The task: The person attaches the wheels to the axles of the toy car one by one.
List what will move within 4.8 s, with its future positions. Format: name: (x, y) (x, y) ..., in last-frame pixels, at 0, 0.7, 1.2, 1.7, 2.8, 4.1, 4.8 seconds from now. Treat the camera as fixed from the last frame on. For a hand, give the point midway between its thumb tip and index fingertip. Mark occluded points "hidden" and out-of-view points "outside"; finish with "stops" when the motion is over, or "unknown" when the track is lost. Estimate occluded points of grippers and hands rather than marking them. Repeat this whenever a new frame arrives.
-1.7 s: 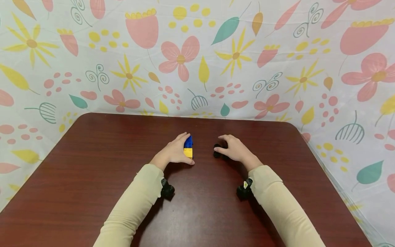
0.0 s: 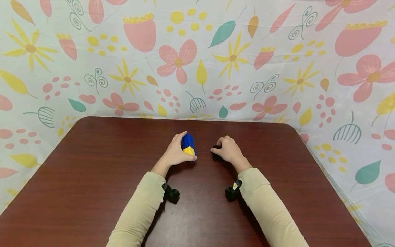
blue and yellow toy car: (189, 145) (191, 145) (191, 144) (191, 145) (193, 145) (196, 145) (198, 145)
black toy wheel: (217, 147) (218, 143) (215, 142) (212, 141) (201, 146) (202, 151) (203, 152)
right hand: (221, 148) (221, 142) (219, 141) (216, 141) (208, 147) (206, 142) (206, 144)

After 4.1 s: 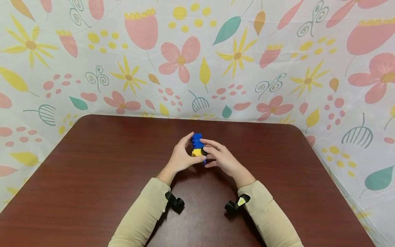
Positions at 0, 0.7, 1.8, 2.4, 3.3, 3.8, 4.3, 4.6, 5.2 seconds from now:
right hand: (208, 143) (208, 145) (208, 146) (207, 145) (213, 143) (217, 143) (221, 144) (222, 146) (222, 151)

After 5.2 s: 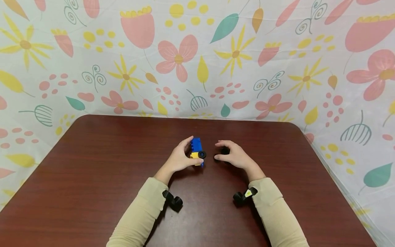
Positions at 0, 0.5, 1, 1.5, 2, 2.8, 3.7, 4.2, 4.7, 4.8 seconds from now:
black toy wheel: (217, 157) (217, 157) (216, 157) (217, 157) (217, 155) (218, 151) (219, 147) (219, 145) stops

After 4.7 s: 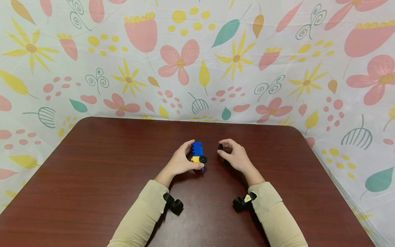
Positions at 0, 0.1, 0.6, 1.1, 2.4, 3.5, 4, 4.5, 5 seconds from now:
blue and yellow toy car: (198, 153) (198, 153) (197, 153) (198, 152) (202, 155) (206, 157) (207, 157) (207, 157) (210, 160)
black toy wheel: (203, 159) (203, 159) (202, 159) (203, 158) (207, 162) (211, 164) (212, 165) (212, 165) (215, 169)
black toy wheel: (220, 147) (220, 147) (220, 146) (220, 146) (218, 145) (214, 144) (213, 145) (212, 146) (212, 149)
left hand: (205, 151) (205, 151) (205, 151) (205, 151) (210, 153) (214, 155) (214, 155) (215, 156) (218, 158)
right hand: (225, 147) (225, 147) (225, 146) (224, 146) (222, 145) (219, 144) stops

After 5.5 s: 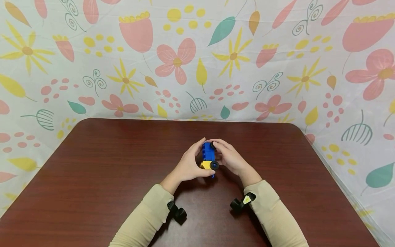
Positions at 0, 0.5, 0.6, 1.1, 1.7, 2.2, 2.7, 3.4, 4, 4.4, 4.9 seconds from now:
blue and yellow toy car: (209, 156) (210, 157) (210, 157) (210, 156) (210, 157) (208, 155) (209, 155) (207, 152) (206, 152) (205, 150) (202, 151)
black toy wheel: (212, 146) (212, 146) (212, 147) (212, 146) (212, 146) (211, 144) (211, 144) (209, 145) (208, 147) (207, 150) (204, 155)
left hand: (216, 154) (217, 155) (217, 156) (217, 155) (217, 155) (216, 154) (216, 153) (211, 145) stops
right hand: (216, 142) (217, 142) (217, 142) (217, 142) (216, 142) (216, 140) (218, 137) (218, 137) (215, 139) (213, 141) (209, 145)

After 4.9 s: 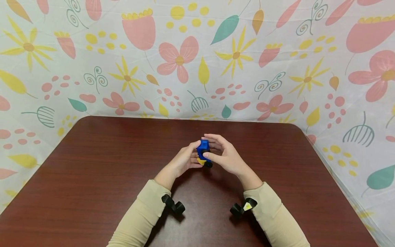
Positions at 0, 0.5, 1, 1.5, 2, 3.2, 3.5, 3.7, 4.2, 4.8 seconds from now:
black toy wheel: hidden hidden hidden (225, 155) (225, 155) (223, 153) (223, 150) (221, 148) (219, 144) (216, 142)
left hand: (209, 145) (206, 144) (205, 145) (210, 150) stops
right hand: (210, 145) (212, 146) (219, 147) (228, 146) (231, 150) (230, 153) (228, 151) (226, 149) (224, 144) (221, 141)

